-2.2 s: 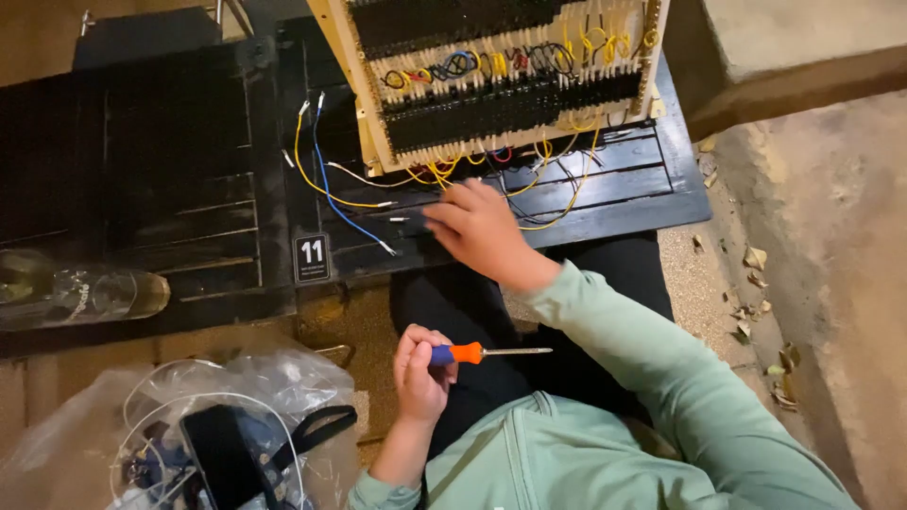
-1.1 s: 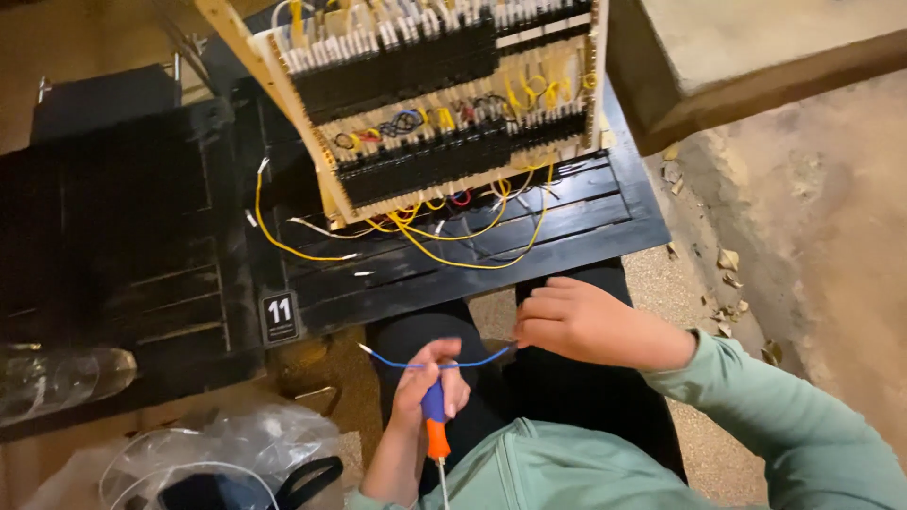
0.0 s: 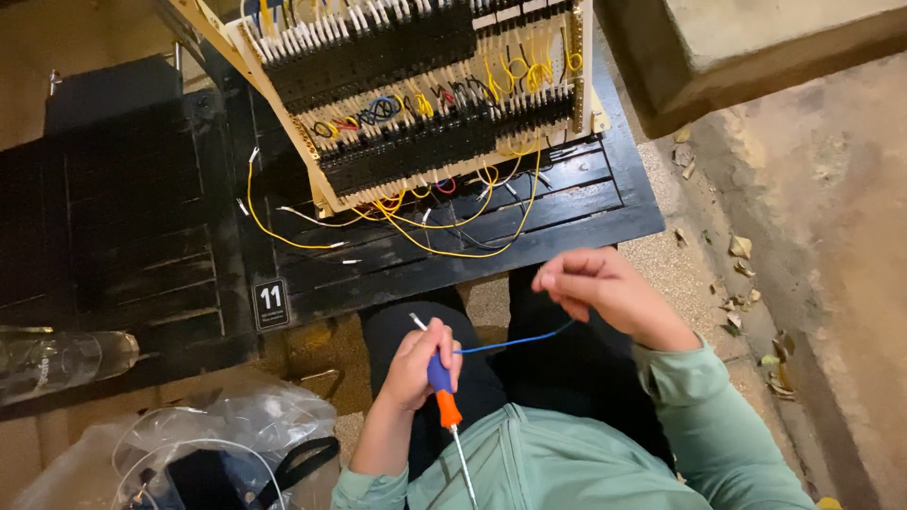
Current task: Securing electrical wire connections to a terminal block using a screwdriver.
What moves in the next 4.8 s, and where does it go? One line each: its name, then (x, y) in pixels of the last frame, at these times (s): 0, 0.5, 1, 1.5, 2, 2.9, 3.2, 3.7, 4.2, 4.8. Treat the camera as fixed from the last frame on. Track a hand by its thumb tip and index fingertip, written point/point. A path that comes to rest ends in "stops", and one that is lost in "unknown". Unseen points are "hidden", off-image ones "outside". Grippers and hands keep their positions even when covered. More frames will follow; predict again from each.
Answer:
blue and orange screwdriver: (446, 405) (427, 364) (416, 352) (331, 255) (350, 213) (377, 211) (383, 212) (369, 214) (378, 215) (382, 214)
blue wire: (513, 341) (466, 314) (449, 315) (430, 300) (432, 294) (412, 287) (414, 288) (409, 287) stops
left hand: (432, 314)/(445, 364) (421, 270)/(428, 317) (411, 270)/(414, 310) (316, 269)/(291, 251) (355, 224)/(341, 217) (385, 229)/(374, 212) (391, 236)/(385, 217) (372, 236)/(365, 214) (393, 238)/(373, 181) (388, 232)/(374, 196)
right hand: (544, 278)/(546, 297) (404, 266)/(400, 260) (396, 263)/(396, 262) (407, 211)/(407, 206) (408, 212)/(411, 199) (386, 204)/(391, 200) (387, 202)/(391, 197) (388, 203)/(392, 202) (387, 204)/(387, 201) (382, 198)/(385, 197)

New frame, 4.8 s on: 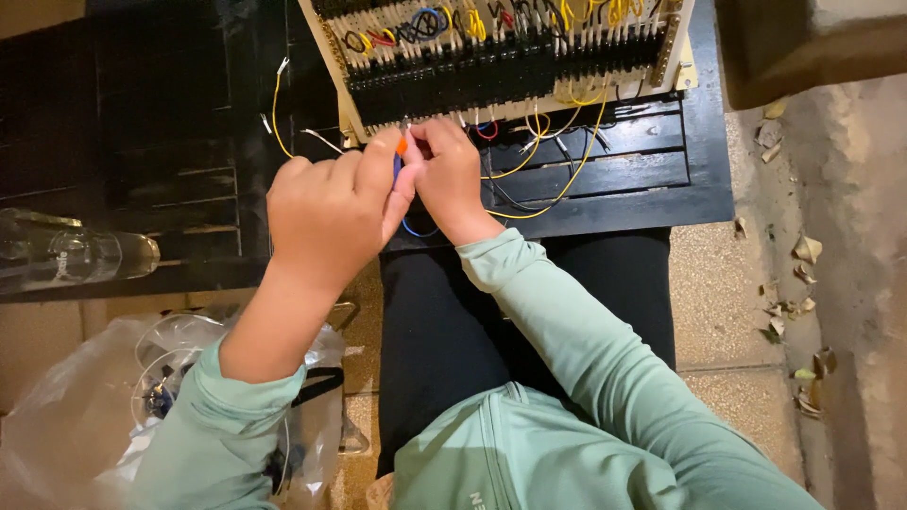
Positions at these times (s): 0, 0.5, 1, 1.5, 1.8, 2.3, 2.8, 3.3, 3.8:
blue and orange screwdriver: (400, 149) (392, 143) (361, 148) (275, 111) (316, 114) (324, 123) (321, 124) (314, 132) (354, 155)
blue wire: (418, 235) (418, 234) (418, 237) (410, 232) (405, 234) (400, 231) (397, 229) (401, 234) (410, 238)
left hand: (405, 171)/(393, 125) (394, 161)/(382, 116) (356, 152)/(346, 136) (223, 71)/(239, 72) (267, 68)/(289, 71) (281, 75)/(299, 82) (279, 78)/(297, 86) (261, 105)/(263, 112) (344, 155)/(322, 154)

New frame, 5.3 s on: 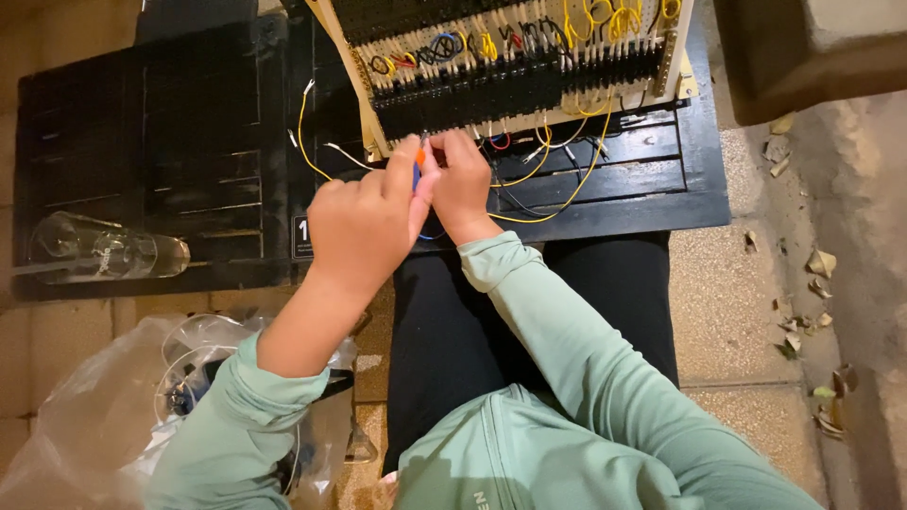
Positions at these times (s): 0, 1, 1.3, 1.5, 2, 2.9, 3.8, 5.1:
blue and orange screwdriver: (419, 159) (414, 145) (413, 141) (419, 145) (457, 149) (531, 156) (571, 96) (655, 112)
blue wire: (428, 238) (423, 236) (428, 234) (427, 236) (431, 235) (474, 176) (554, 160) hidden
left hand: (425, 176)/(409, 135) (428, 152)/(440, 134) (422, 150)/(391, 148) (425, 148)/(399, 170) (412, 150)/(418, 153) (563, 179)/(545, 169) (574, 131)/(545, 92) (660, 158)/(689, 139)
right hand: (423, 141)/(428, 148) (427, 139)/(430, 155) (428, 141)/(429, 143) (424, 143)/(426, 143) (426, 141)/(431, 145) (572, 138)/(616, 66) (604, 115)/(612, 107) (591, 117)/(598, 105)

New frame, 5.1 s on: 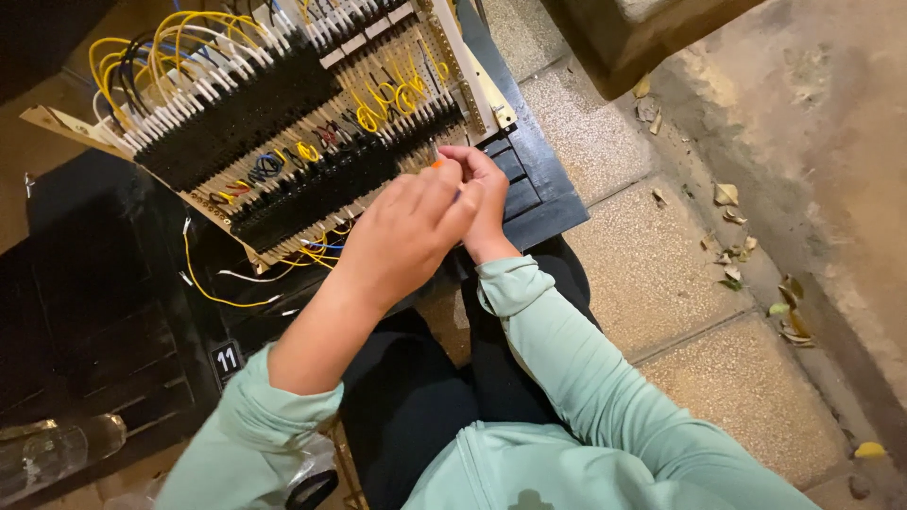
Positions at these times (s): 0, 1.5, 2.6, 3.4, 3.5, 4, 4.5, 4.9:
left hand: (462, 204)/(479, 179) (440, 135)/(433, 133) (474, 126)/(454, 51) (445, 141)/(450, 109) (448, 145)/(448, 122) (445, 142)/(445, 131) (450, 133)/(448, 135) (430, 147)/(431, 140)
right hand: (438, 161)/(441, 149) (443, 158)/(448, 159) (446, 148)/(444, 133) (438, 140)/(460, 104) (439, 140)/(459, 104) (435, 138)/(454, 103) (434, 143)/(452, 109) (435, 147)/(449, 114)

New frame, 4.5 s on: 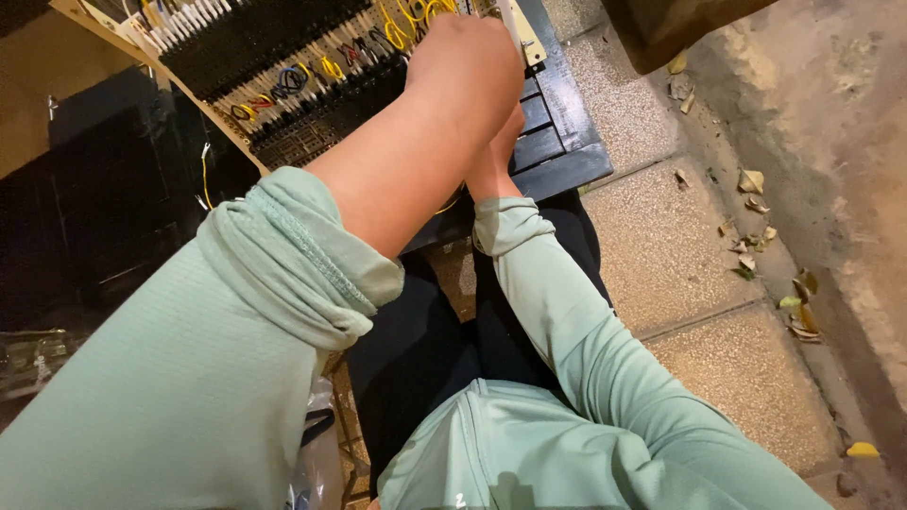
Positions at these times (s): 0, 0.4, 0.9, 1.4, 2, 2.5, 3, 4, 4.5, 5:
blue and orange screwdriver: hidden hidden (100, 137) (177, 124) (177, 108) (184, 103) (183, 103) (195, 119) (234, 246) (304, 239)
blue wire: hidden (417, 163) (400, 177) stops
short yellow wire: hidden hidden hidden hidden hidden hidden hidden hidden (484, 127) (383, 219)
terminal block panel: (326, 64) (326, 64) (326, 64) (298, 44) (291, 37) (315, 46) (312, 41) (294, 41) stops
left hand: (476, 76)/(473, 78) (454, 84)/(455, 78) (124, 160)/(128, 147) (184, 132)/(191, 121) (186, 122)/(192, 108) (198, 95)/(202, 103) (198, 99)/(205, 109) (213, 110)/(205, 121) (253, 254)/(246, 237) (358, 244)/(334, 251)
right hand: (458, 87)/(479, 51) (458, 92)/(477, 55) outside (472, 11)/outside (469, 1)/outside (465, 113)/(482, 82) (430, 154)/(418, 141) (413, 163)/(413, 155) (497, 119)/(493, 116) (390, 218)/(390, 215)

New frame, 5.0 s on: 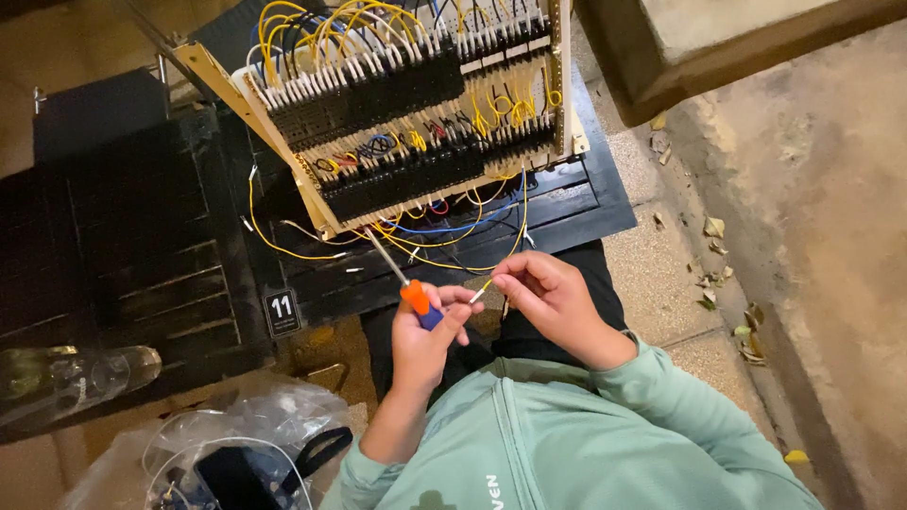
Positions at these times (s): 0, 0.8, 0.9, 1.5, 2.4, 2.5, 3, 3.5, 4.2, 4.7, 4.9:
blue and orange screwdriver: (414, 296) (376, 306) (374, 308) (356, 263) (368, 231) (371, 227) (375, 226) (367, 215) (367, 228) stops
short yellow wire: (488, 283) (451, 269) (449, 265) (424, 220) (391, 162) (393, 160) (386, 165) stops
left hand: (465, 303)/(439, 307) (434, 294)/(404, 308) (430, 291)/(402, 306) (397, 263)/(368, 261) (396, 261)/(391, 240) (396, 256)/(388, 235) (401, 248)/(380, 230) (398, 253)/(358, 215) (394, 249)/(339, 221) (381, 256)/(355, 220) (401, 250)/(364, 220)
right hand: (496, 284)/(495, 280) (468, 278)/(461, 265) (463, 276)/(455, 269) (403, 240)/(407, 234) (379, 174)/(378, 162) (381, 171)/(381, 159) (376, 171)/(373, 164) (377, 170)/(374, 160) (375, 172)/(375, 168) (381, 175)/(386, 168) (382, 174)/(387, 168)

